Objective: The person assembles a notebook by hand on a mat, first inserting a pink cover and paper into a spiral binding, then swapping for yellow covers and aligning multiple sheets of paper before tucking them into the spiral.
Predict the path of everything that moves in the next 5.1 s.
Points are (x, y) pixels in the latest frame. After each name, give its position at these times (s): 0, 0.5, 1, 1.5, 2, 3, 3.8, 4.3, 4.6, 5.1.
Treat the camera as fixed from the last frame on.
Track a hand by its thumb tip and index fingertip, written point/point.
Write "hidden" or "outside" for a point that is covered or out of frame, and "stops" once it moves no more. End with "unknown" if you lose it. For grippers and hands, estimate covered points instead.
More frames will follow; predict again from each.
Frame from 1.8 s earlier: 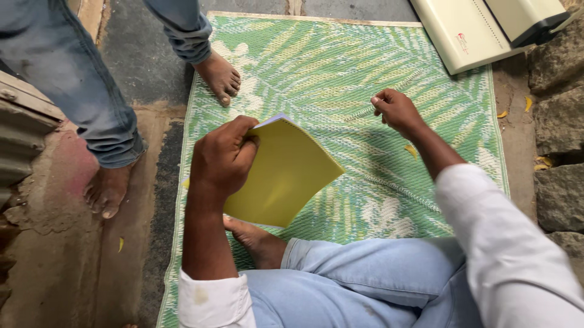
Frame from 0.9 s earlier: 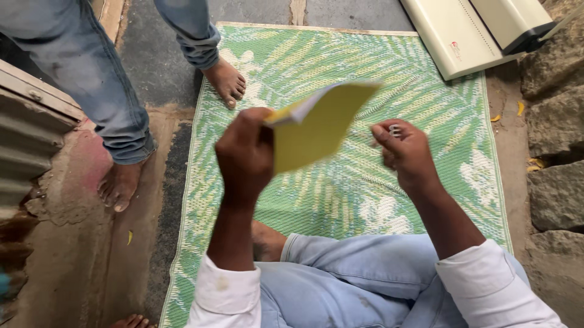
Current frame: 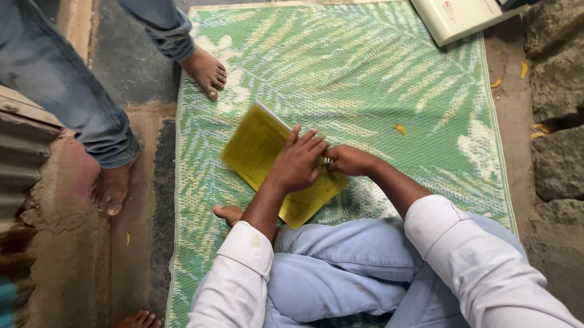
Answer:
yellow-covered stack of punched paper: (278, 166) (279, 177) (283, 184) stops
white spiral binding coil: (328, 162) (354, 180) (363, 183) (363, 184) (363, 184) (362, 183) stops
left hand: (314, 161)/(322, 146) (293, 142)/(289, 135) (313, 151)/(313, 138) (317, 152)/(319, 138) (313, 153)/(322, 139) (314, 163)/(316, 133) (321, 145)/(314, 146) (322, 145)/(316, 143) (318, 151)/(320, 141) (318, 150)/(316, 144)
right hand: (327, 171)/(322, 164) (328, 149)/(328, 135) (332, 146)/(335, 144) (332, 146)/(336, 144) (337, 144)/(335, 138) (332, 148)/(332, 144) (332, 147)/(333, 145) (333, 146)/(333, 144) (337, 145)/(333, 144) (338, 146)/(331, 144)

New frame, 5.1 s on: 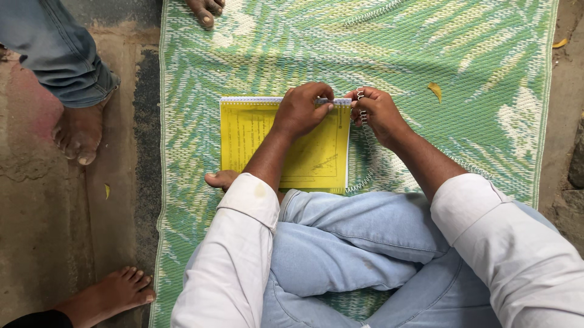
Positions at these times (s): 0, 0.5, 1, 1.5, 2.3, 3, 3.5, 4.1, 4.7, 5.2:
left hand: (330, 106)/(329, 99) (331, 102)/(331, 99) (329, 110)/(328, 105) (330, 110)/(328, 105) (337, 109)/(334, 103) (340, 111)/(336, 105) (344, 110)/(339, 101) (347, 104)/(343, 103) (347, 104)/(341, 102) (342, 98)/(338, 99)

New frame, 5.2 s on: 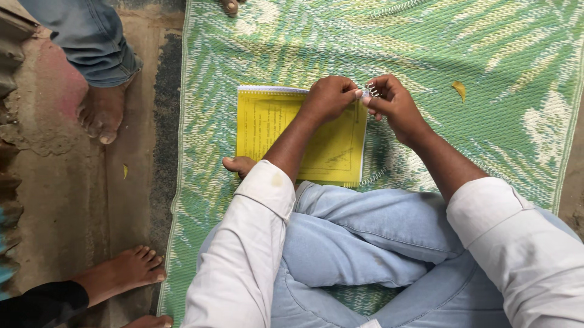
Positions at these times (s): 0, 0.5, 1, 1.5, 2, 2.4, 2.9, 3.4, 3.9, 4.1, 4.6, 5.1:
yellow-covered stack of punched paper: (302, 134) (304, 134) (306, 136) (297, 139) (302, 149) (353, 199) stops
white spiral binding coil: (386, 142) (394, 146) (422, 104) stops
bunch of white printed sheets: hidden (353, 113) (262, 162) (339, 134) (330, 94) (438, 45) (413, 174) (368, 125) (371, 126) (370, 130) (373, 126) (348, 128)
left hand: (361, 93)/(356, 94) (343, 109)/(338, 106) (333, 190)/(328, 188) (335, 120)/(323, 113) (263, 102)/(265, 83) (267, 73)/(238, 47) (319, 118)/(325, 88) (280, 95)/(281, 92) (288, 97)/(289, 92) (286, 96)/(287, 93) (286, 92)/(288, 88) (288, 93)/(285, 94)
right hand: (366, 101)/(369, 87) (380, 94)/(390, 76) (352, 115)/(356, 99) (341, 131)/(345, 128) (375, 90)/(380, 88) (518, 30)/(522, 36) (517, 126)/(525, 120) (472, 90)/(477, 87) (475, 89)/(490, 65) (475, 88)/(486, 68) (476, 88)/(489, 73) (437, 101)/(452, 74)

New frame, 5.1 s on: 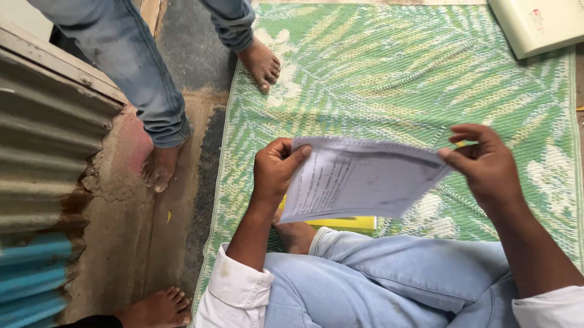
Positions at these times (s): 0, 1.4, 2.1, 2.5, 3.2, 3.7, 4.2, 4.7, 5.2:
bunch of white printed sheets: (360, 179) (353, 146) (363, 161) (376, 149) (350, 143) (346, 140) (345, 160) (345, 154) (55, 76)
left hand: (308, 150)/(305, 151) (308, 146)/(309, 148) (303, 142)/(309, 140) (302, 144)/(300, 118) (302, 168)/(299, 166) (293, 166)/(293, 164) (305, 151)/(293, 121) (313, 154)/(313, 135) outside
right hand: (439, 155)/(450, 132) (408, 168)/(404, 164) (419, 145)/(421, 130) (424, 142)/(423, 136) (409, 170)/(405, 164) (403, 168)/(403, 159) (386, 171)/(381, 143) (386, 163)/(381, 133) (367, 191)/(361, 172)

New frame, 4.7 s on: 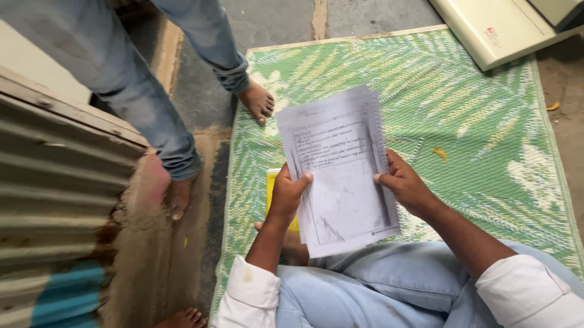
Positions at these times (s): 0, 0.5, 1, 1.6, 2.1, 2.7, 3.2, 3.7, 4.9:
bunch of white printed sheets: (338, 171) (93, 131) outside (11, 80) (27, 79) (26, 60) (36, 66) (110, 138) hidden
left hand: (308, 174)/(307, 157) (33, 153)/outside outside outside outside outside outside (65, 84)/(93, 27) (104, 5)/outside
right hand: (375, 176)/(368, 150) (365, 204)/(358, 187) (372, 204)/(369, 185) (377, 196)/(376, 184) (376, 195)/(376, 184) (377, 195)/(375, 183) (375, 196)/(374, 184) (370, 199)/(370, 182) (368, 205)/(366, 188)

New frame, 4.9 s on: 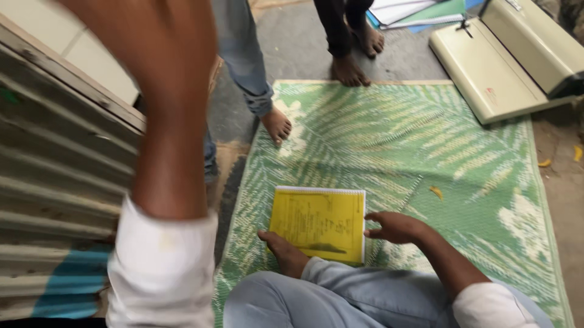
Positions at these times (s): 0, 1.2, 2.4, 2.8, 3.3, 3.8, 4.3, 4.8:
left hand: (180, 41)/(145, 13) (333, 218)/(332, 191) (325, 203)/(322, 202) (329, 202)/(328, 197) (331, 213)/(329, 196) (317, 200)/(314, 200) (324, 208)/(321, 202) (324, 207)/(322, 201)
right hand: (365, 234)/(366, 217) (376, 219)/(372, 216) (376, 213)/(370, 193) (368, 213)/(365, 197) (382, 204)/(374, 193) (369, 207)/(369, 198) (338, 240)/(345, 219) (343, 232)/(345, 218)

